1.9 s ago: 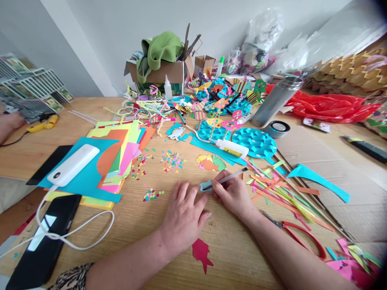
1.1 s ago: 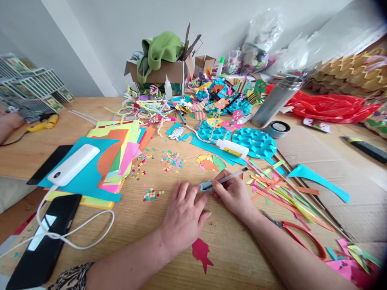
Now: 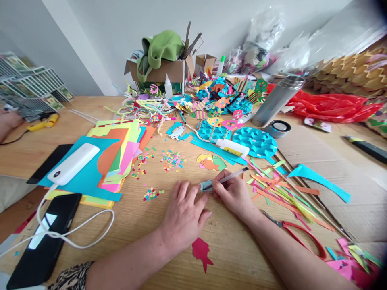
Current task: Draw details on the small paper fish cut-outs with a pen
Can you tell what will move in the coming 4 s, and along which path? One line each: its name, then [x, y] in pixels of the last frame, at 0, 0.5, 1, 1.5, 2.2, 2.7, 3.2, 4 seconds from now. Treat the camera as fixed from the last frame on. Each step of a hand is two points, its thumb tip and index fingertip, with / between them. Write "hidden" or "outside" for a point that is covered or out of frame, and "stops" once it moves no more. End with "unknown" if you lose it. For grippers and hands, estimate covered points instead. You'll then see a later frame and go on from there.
slim pen: [226, 179] [225, 179] [228, 177] [226, 179] [234, 177] [235, 176] [227, 177] [225, 177]
right hand: [211, 181]/[216, 187] [211, 181]/[216, 187] [214, 179]/[217, 184] [212, 181]/[215, 188] [218, 178]/[221, 184] [218, 176]/[222, 180] [215, 177]/[219, 182] [213, 177]/[217, 183]

